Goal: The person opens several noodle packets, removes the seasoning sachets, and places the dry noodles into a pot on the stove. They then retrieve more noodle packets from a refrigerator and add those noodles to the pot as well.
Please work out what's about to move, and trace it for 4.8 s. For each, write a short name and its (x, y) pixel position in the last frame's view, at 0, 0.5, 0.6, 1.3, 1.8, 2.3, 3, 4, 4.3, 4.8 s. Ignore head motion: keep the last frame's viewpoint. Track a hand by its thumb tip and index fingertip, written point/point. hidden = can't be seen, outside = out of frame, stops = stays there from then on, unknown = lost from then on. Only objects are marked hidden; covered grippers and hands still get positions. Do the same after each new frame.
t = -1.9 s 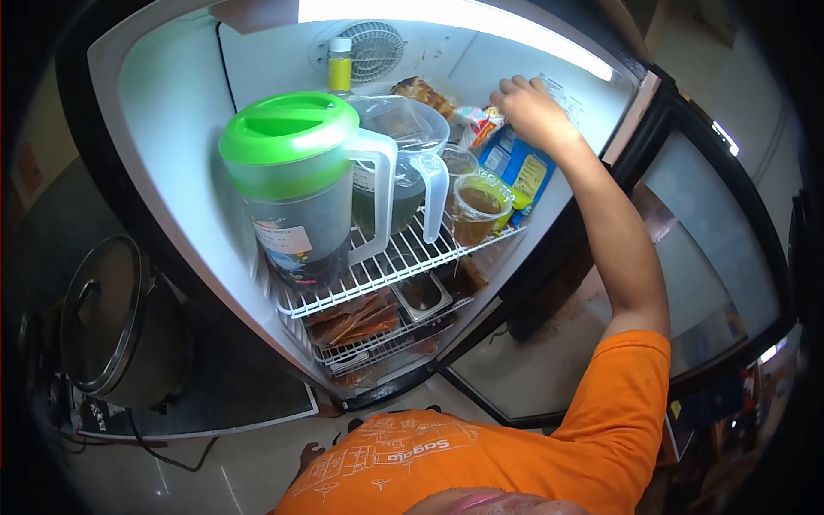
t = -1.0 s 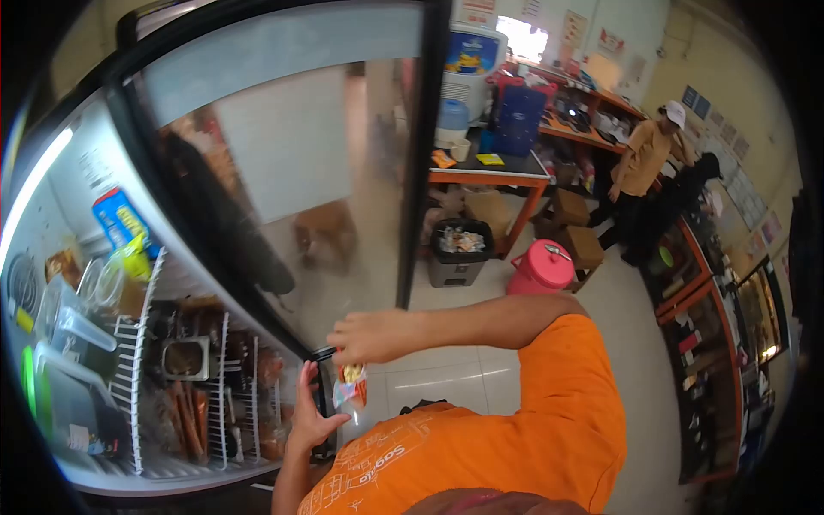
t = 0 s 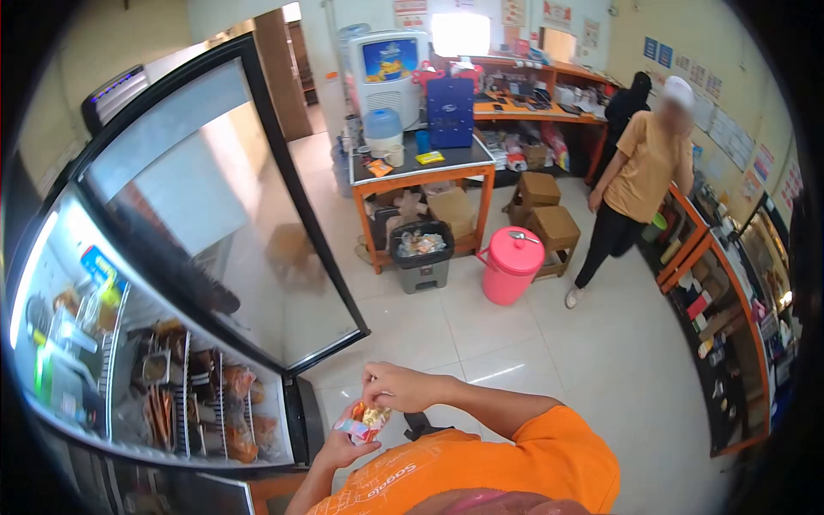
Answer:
orange and red noodle packet: (362, 421) outside outside (373, 512) outside outside outside outside (283, 492) (195, 428)
clear orange and black sauce sachet strip: hidden hidden hidden hidden hidden outside (298, 509) (299, 464) (289, 439) (308, 423)
left hand: (381, 446)/(364, 402) outside/(379, 510) outside/(379, 512) outside/(372, 508) outside/(343, 498) outside/(340, 513) outside outside/(296, 505) (309, 507)/(278, 484) (225, 438)/(177, 425)
right hand: (376, 403)/(372, 406) (363, 514)/(362, 514) outside (369, 510)/(365, 510) outside outside (302, 511)/(289, 492) (293, 454)/(293, 461) (287, 425)/(283, 434) (305, 410)/(309, 414)

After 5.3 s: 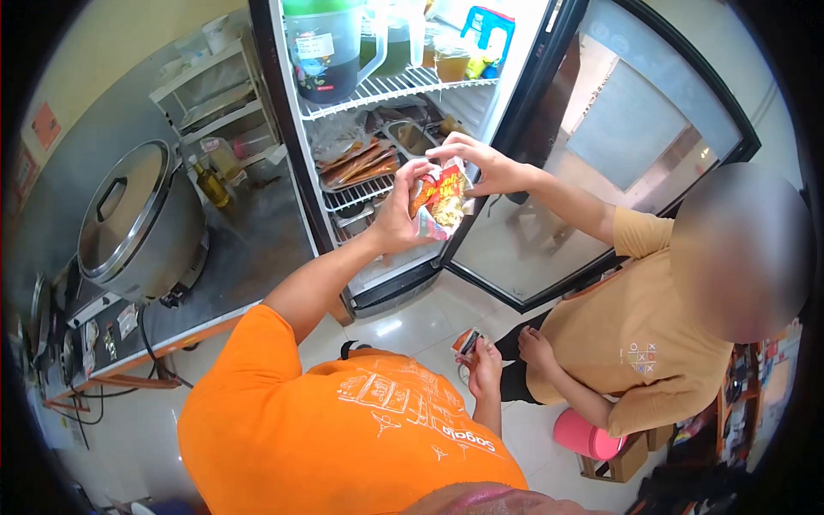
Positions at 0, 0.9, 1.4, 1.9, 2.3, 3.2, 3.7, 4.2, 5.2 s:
orange and red noodle packet: (439, 198) (526, 287) (525, 306) (536, 309) (536, 303) (526, 283) (541, 282) (534, 277) (530, 314)
clear orange and black sauce sachet strip: (467, 342) (506, 354) (497, 345) hidden hidden hidden (513, 322) (520, 327) (361, 410)
left hand: (449, 238)/(428, 165) (516, 315)/(531, 253) (516, 326)/(524, 265) (525, 327)/(527, 270) (529, 322)/(524, 265) (536, 306)/(526, 250) (542, 303)/(536, 261) (529, 294)/(529, 250) (358, 399)/(361, 399)
right hand: (480, 338)/(474, 343) (506, 357)/(532, 319) (491, 354)/(528, 323) (479, 354)/(505, 328) (503, 351)/(546, 320) (508, 321)/(535, 295) (515, 328)/(541, 301) (530, 337)/(543, 317) (364, 414)/(366, 408)

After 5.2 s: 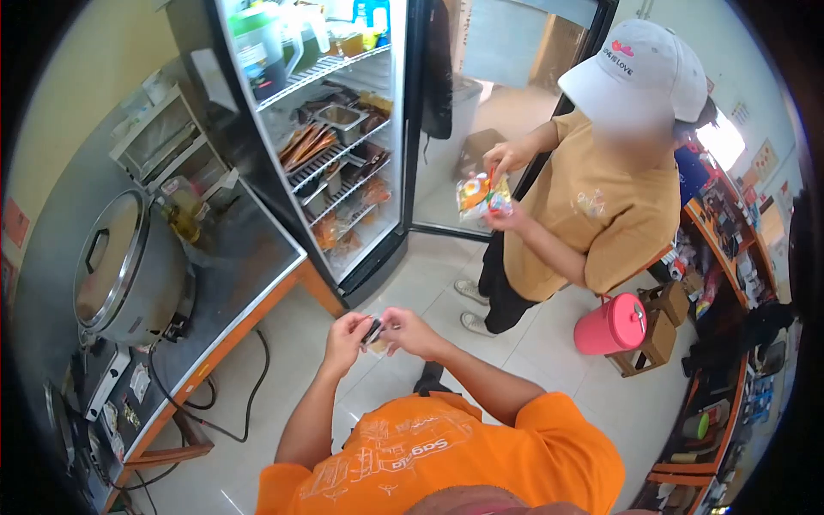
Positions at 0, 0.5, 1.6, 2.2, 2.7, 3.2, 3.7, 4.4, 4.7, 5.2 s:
clear orange and black sauce sachet strip: (376, 335) (279, 445) (177, 417) (148, 490) (112, 463) (111, 481) (110, 490) (107, 490) (103, 480) (99, 478)
small two-handled metal wok: hidden hidden (100, 450) (100, 450) (100, 450) (100, 450) (100, 450) (101, 449) (101, 445) (72, 385)
left hand: (369, 324)/(372, 325) (268, 433)/(264, 428) (173, 438)/(176, 433) (139, 499)/(142, 487) (111, 474)/(116, 464) (105, 482)/(106, 473) (111, 494)/(104, 487) (108, 493)/(102, 488) (103, 482)/(97, 477) (99, 480)/(94, 476)
right hand: (379, 335)/(379, 330) (257, 424)/(268, 427) (159, 416)/(170, 419) (134, 483)/(140, 483) (102, 458)/(107, 458) (101, 474)/(106, 475) (96, 440)/(102, 444) (97, 433)/(103, 437) (100, 432)/(103, 434) (74, 377)/(76, 381)

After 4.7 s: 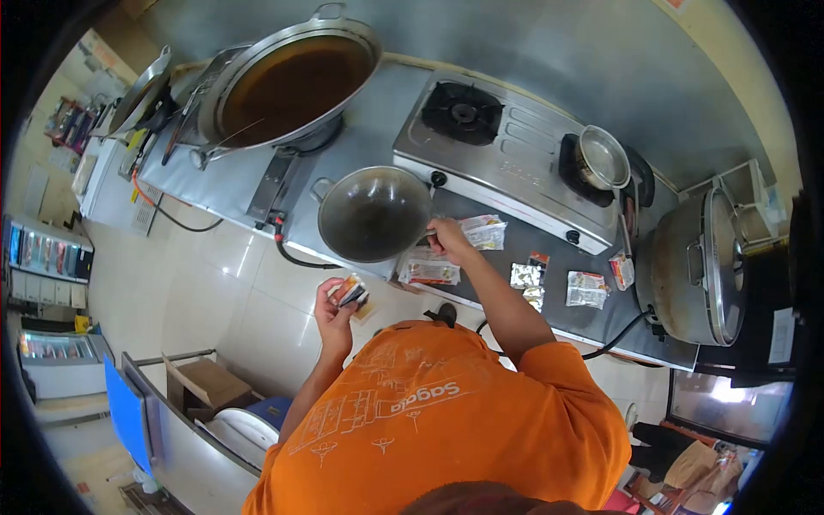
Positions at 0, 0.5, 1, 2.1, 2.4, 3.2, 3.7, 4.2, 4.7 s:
clear orange and black sauce sachet strip: (352, 296) (347, 291) (341, 293) (511, 278) stops
small two-handled metal wok: (375, 214) (468, 123) (473, 93) stops
white noodle packet: (587, 288) (587, 288) (587, 288) (587, 288) (582, 288) (600, 298) (562, 298) (477, 294) (461, 272)
silver seasoning sachet with sauce strip: hidden hidden hidden hidden hidden (615, 294) (583, 292) (564, 285) (564, 287)
left hand: (354, 305)/(340, 280) (350, 300)/(334, 274) (345, 300)/(323, 274) (514, 288)/(523, 265) (517, 277)/(525, 257) (596, 317)/(613, 277) (558, 313)/(579, 271) (508, 322)/(502, 267) (464, 295)/(477, 249)
right hand: (430, 223)/(429, 228) (526, 151)/(523, 158) (505, 130)/(500, 138) (593, 325)/(591, 322) (603, 298)/(605, 295) (613, 311)/(616, 306) (595, 289)/(592, 290) (583, 283)/(587, 273) (547, 321)/(550, 307)

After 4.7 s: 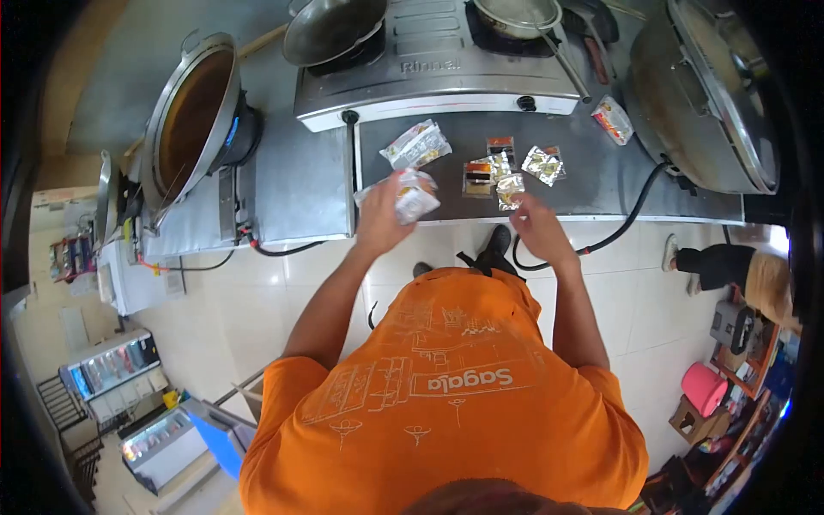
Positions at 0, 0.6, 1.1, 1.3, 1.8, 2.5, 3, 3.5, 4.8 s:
white noodle packet: (412, 196) (393, 196) (380, 203) stops
white and red noodle packet: (612, 120) (613, 118) (594, 142) (581, 145) (505, 230) (419, 289) (433, 361) (443, 414) (338, 421)
left hand: (414, 221)/(398, 170) (405, 222)/(383, 175) (409, 238)/(382, 209) (481, 204)/(472, 176) (481, 238)/(469, 240) (383, 330)/(384, 325) (455, 403)/(455, 395) (444, 441)/(451, 433) (318, 435)/(324, 436)
right hand: (518, 216)/(518, 198) (597, 140)/(607, 122) (591, 152)/(604, 123) (579, 161)/(599, 124) (485, 255)/(503, 211) (392, 331)/(394, 322) (462, 391)/(465, 390) (459, 425)/(458, 422) (338, 455)/(342, 453)

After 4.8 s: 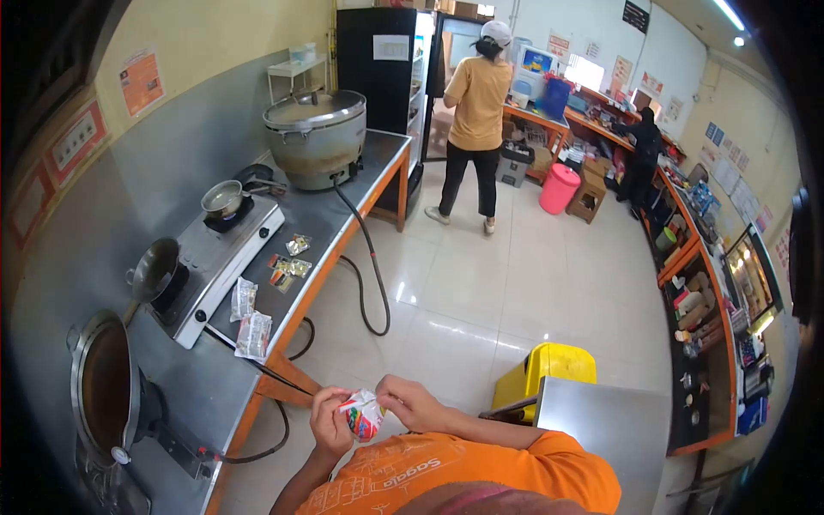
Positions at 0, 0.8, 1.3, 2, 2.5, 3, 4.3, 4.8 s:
white and red noodle packet: (362, 415) (430, 331) (414, 306) (354, 288) (347, 250) (348, 228) (335, 232) (328, 248)
left hand: (342, 406)/(348, 403) (414, 321)/(417, 321) (403, 297)/(406, 301) (348, 285)/(354, 287) (336, 239)/(348, 249) (340, 226)/(347, 233) (325, 215)/(330, 226) (326, 248)/(324, 256)
right hand: (379, 403)/(380, 400) (441, 316)/(438, 307) (432, 297)/(431, 295) (367, 272)/(361, 266) (356, 242)/(351, 250) (358, 217)/(350, 216) (338, 227)/(341, 233) (327, 231)/(327, 235)

